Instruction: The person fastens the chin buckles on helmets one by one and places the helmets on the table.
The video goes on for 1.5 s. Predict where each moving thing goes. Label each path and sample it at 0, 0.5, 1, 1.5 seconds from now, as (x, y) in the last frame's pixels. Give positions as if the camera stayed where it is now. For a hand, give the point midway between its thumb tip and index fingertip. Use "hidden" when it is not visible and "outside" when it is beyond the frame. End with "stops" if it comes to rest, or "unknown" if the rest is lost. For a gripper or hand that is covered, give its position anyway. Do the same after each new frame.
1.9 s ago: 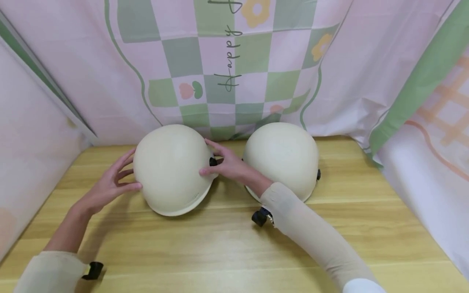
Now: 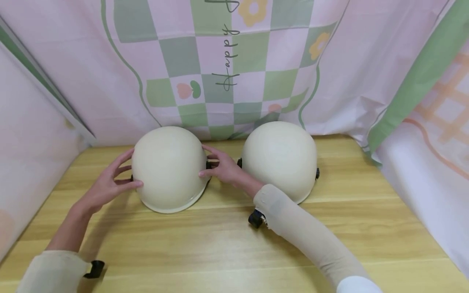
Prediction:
left hand: (149, 164) (153, 156) (182, 145) (211, 147)
right hand: (210, 159) (216, 155) (238, 145) (264, 143)

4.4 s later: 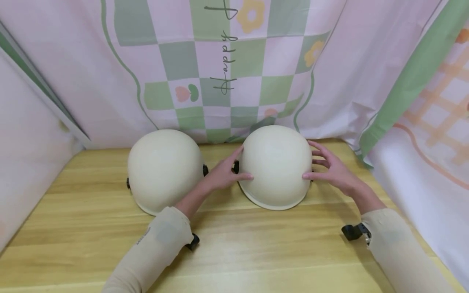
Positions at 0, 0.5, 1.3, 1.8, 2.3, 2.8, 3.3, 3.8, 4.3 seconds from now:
cream helmet: (276, 167) (274, 167) (272, 159) (268, 154) (272, 150) stops
left hand: (258, 158) (258, 157) (256, 149) (253, 143) (254, 136) (257, 135) (251, 131) stops
right hand: (315, 157) (315, 158) (314, 157) (310, 155) (312, 157) (315, 139) (314, 139) (314, 143) (312, 137)

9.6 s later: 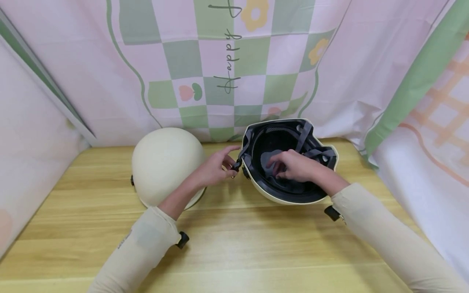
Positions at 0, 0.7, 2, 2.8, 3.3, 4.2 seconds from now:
left hand: (249, 159) (242, 153) (239, 140) (260, 140) (273, 147) (278, 150)
right hand: (281, 173) (286, 164) (293, 154) (298, 147) (298, 149) (297, 151)

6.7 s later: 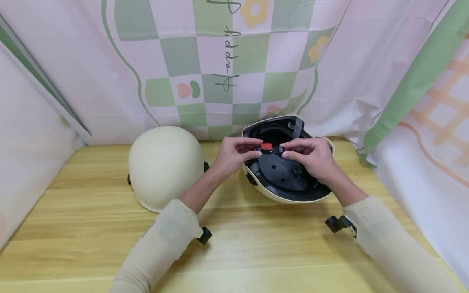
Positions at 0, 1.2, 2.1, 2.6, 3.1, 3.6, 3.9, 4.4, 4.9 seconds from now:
left hand: (272, 147) (274, 149) (260, 143) (256, 139) (255, 139) (253, 144) (255, 147) (254, 152) (260, 162)
right hand: (292, 150) (288, 152) (320, 140) (332, 138) (326, 139) (331, 134) stops

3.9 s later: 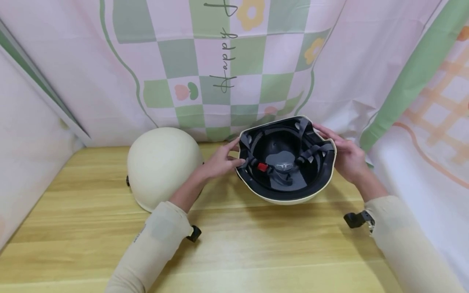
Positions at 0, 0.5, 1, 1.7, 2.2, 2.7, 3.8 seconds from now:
cream helmet: (286, 160) (285, 161) (289, 164) (291, 166) (299, 166) (294, 166) (292, 167)
left hand: (252, 148) (252, 152) (258, 162) (263, 172) (271, 174) (270, 158) (310, 130)
right hand: (331, 133) (331, 130) (329, 132) (319, 137) (326, 139) (323, 141) (319, 141)

